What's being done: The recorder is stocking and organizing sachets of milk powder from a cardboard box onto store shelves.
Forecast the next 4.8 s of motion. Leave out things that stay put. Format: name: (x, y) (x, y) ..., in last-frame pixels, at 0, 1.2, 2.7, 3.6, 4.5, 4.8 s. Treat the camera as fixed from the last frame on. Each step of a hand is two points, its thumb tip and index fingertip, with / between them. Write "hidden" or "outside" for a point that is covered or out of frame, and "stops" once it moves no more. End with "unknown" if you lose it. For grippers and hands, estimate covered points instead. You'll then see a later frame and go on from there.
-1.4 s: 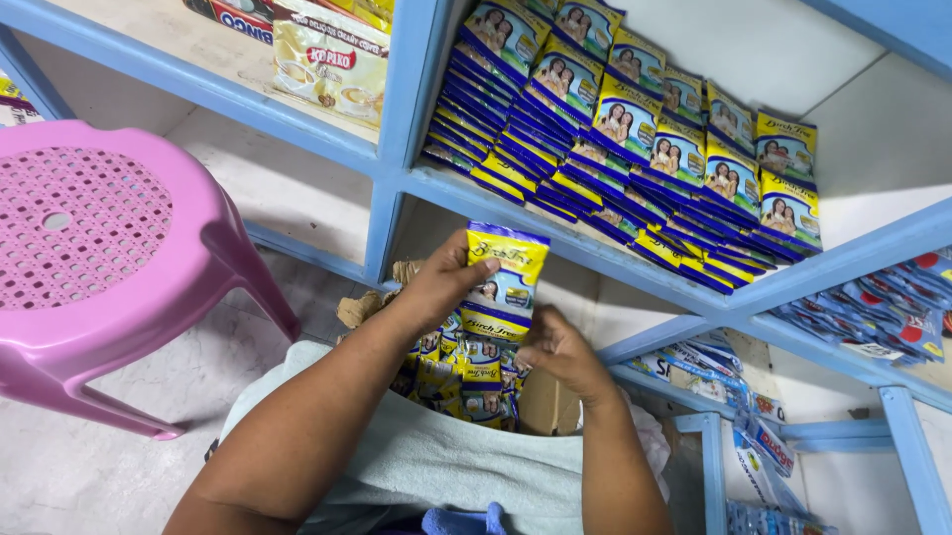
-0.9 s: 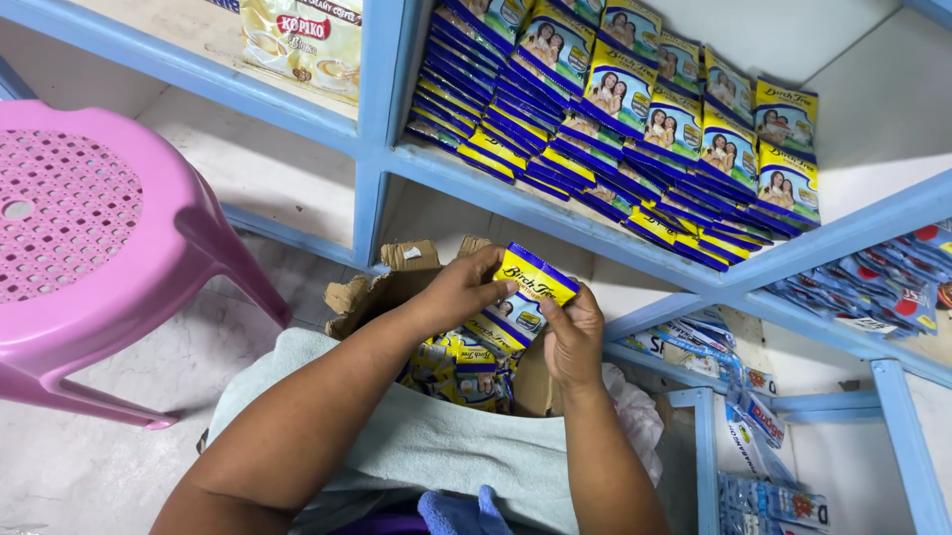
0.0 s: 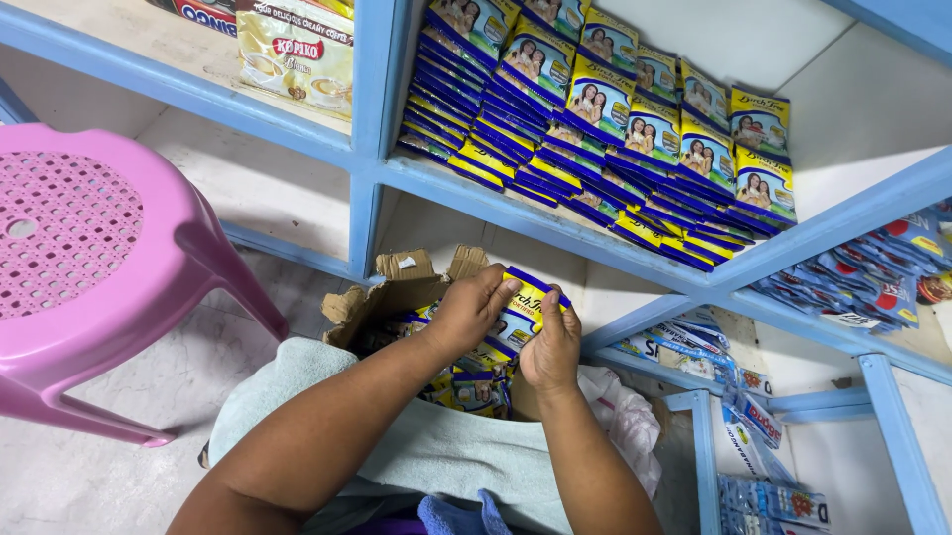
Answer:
yellow and blue Birch Tree twin sachet strip: (521, 315) (539, 306) (530, 334) (521, 288) (526, 305) (519, 278)
left hand: (517, 284)/(507, 293) (506, 309)/(497, 304) (512, 337)/(509, 317) (509, 289)/(509, 285) (515, 304)/(511, 301) (502, 280)/(502, 279)
right hand: (556, 294)/(541, 289) (602, 284)/(590, 276) (559, 305)/(554, 312) (535, 304)/(534, 289) (586, 285)/(572, 281) (522, 313)/(523, 293)

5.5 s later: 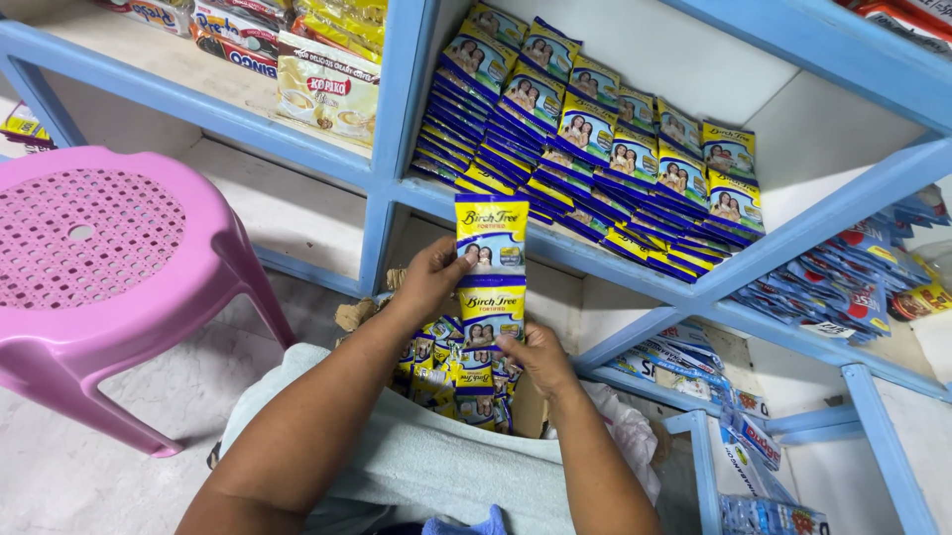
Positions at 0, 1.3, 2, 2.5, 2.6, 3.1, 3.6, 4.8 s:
yellow and blue Birch Tree twin sachet strip: (491, 276) (581, 173) (661, 101) (690, 119) (694, 117) (681, 124) (679, 122) (664, 156)
left hand: (475, 255)/(479, 255) (545, 168)/(532, 117) (614, 86)/(631, 34) (623, 96)/(652, 43) (628, 100)/(654, 54) (657, 138)/(668, 127) (666, 141)/(666, 121) (648, 171)/(665, 140)
right hand: (497, 340)/(492, 333) (609, 247)/(609, 234) (652, 187)/(654, 170) (664, 189)/(679, 166) (669, 190)/(693, 178) (647, 191)/(668, 172) (634, 199)/(676, 185) (623, 183)/(660, 160)

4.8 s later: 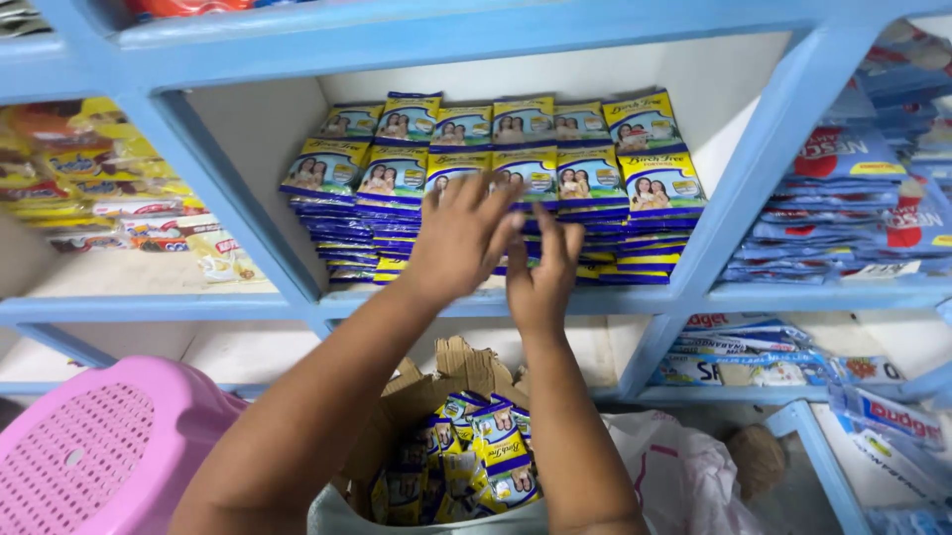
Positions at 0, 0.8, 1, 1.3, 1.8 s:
left hand: (518, 223)/(523, 183) (464, 449)/(474, 431) (451, 448)/(469, 433) (436, 454)/(454, 434) (446, 448)/(458, 427)
right hand: (512, 237)/(534, 201) (427, 396)/(414, 374) (473, 391)/(470, 388) (491, 485)/(498, 429) (496, 476)/(514, 413)

